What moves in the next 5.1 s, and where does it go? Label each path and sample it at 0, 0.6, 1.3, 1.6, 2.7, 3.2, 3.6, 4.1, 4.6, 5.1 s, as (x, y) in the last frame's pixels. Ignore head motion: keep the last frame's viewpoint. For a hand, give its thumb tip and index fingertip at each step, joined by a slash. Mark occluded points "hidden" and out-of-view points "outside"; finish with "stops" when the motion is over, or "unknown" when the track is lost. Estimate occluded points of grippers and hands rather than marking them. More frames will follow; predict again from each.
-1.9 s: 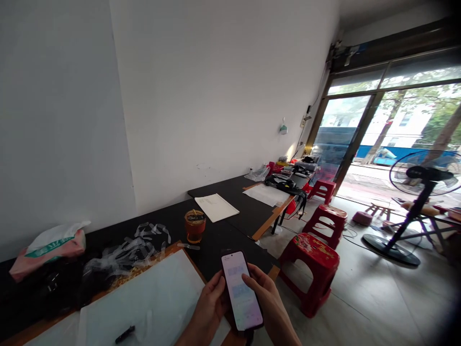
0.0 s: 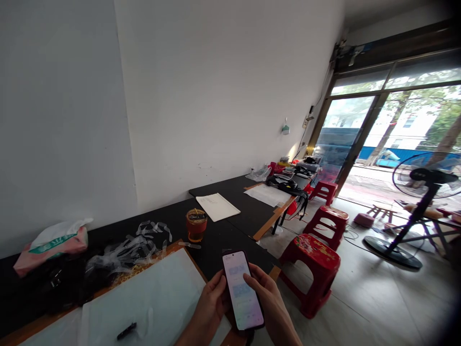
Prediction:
right hand: (244, 272)/(241, 265) (243, 272)/(242, 265) (244, 273)/(242, 264) (245, 278)/(242, 263) (244, 275)/(242, 264) (244, 276)/(242, 264) (245, 281)/(242, 264) stops

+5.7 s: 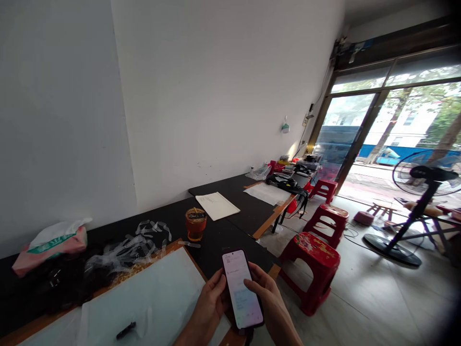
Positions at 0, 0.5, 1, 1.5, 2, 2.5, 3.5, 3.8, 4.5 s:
right hand: (243, 277)/(242, 262) (244, 279)/(242, 263) (244, 280)/(242, 262) (245, 281)/(242, 262) (246, 283)/(242, 262) (245, 283)/(242, 262) (245, 283)/(241, 262) (245, 283)/(242, 262) (247, 268)/(243, 265)

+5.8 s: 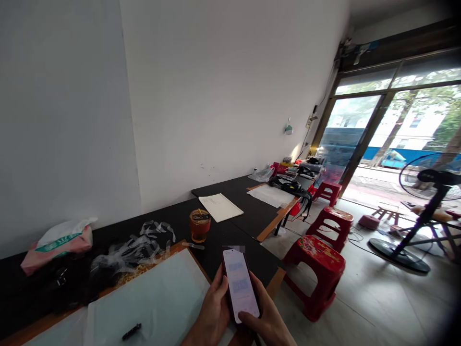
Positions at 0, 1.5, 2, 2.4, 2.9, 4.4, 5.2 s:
left hand: (225, 274)/(224, 262) (236, 308)/(227, 260) stops
right hand: (242, 311)/(245, 269) (253, 301)/(246, 270) (253, 302)/(247, 270) (252, 302)/(248, 269) (252, 301)/(248, 269) (250, 296)/(246, 270) (246, 291)/(246, 271)

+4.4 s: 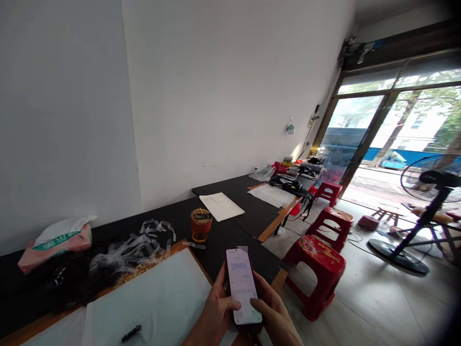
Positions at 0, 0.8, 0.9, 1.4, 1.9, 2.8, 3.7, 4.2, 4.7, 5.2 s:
left hand: (239, 310)/(228, 260) (236, 310)/(229, 259) (236, 310)/(229, 259) (241, 310)/(229, 260) (237, 308)/(229, 260) (240, 307)/(229, 261) (237, 315)/(230, 260) (237, 316)/(230, 260) (241, 319)/(232, 258) (244, 309)/(232, 260)
right hand: (251, 297)/(248, 270) (248, 292)/(247, 271) (250, 294)/(248, 272) (254, 301)/(249, 271) (255, 303)/(249, 271) (256, 308)/(249, 271) (255, 293)/(250, 272) (254, 291)/(250, 272) (257, 295)/(252, 274) (257, 295)/(252, 272)

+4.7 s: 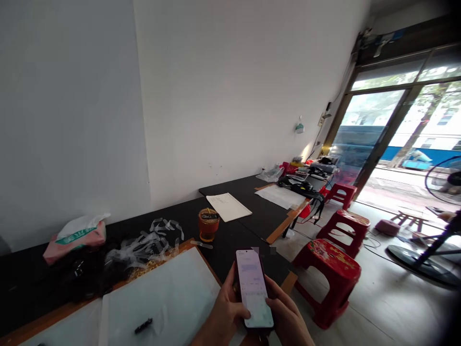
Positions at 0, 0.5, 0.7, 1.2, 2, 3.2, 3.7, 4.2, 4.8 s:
left hand: (249, 320)/(239, 259) (252, 310)/(239, 260) (250, 311)/(239, 260) (250, 311)/(239, 260) (244, 308)/(239, 259) (251, 311)/(237, 261) (244, 308)/(238, 260) (248, 297)/(236, 261) (245, 318)/(238, 260)
right hand: (265, 297)/(260, 275) (265, 297)/(259, 274) (261, 291)/(257, 272) (263, 299)/(260, 274) (264, 304)/(259, 273) (262, 300)/(259, 273) (262, 294)/(259, 272) (261, 299)/(258, 273) (265, 309)/(258, 274)

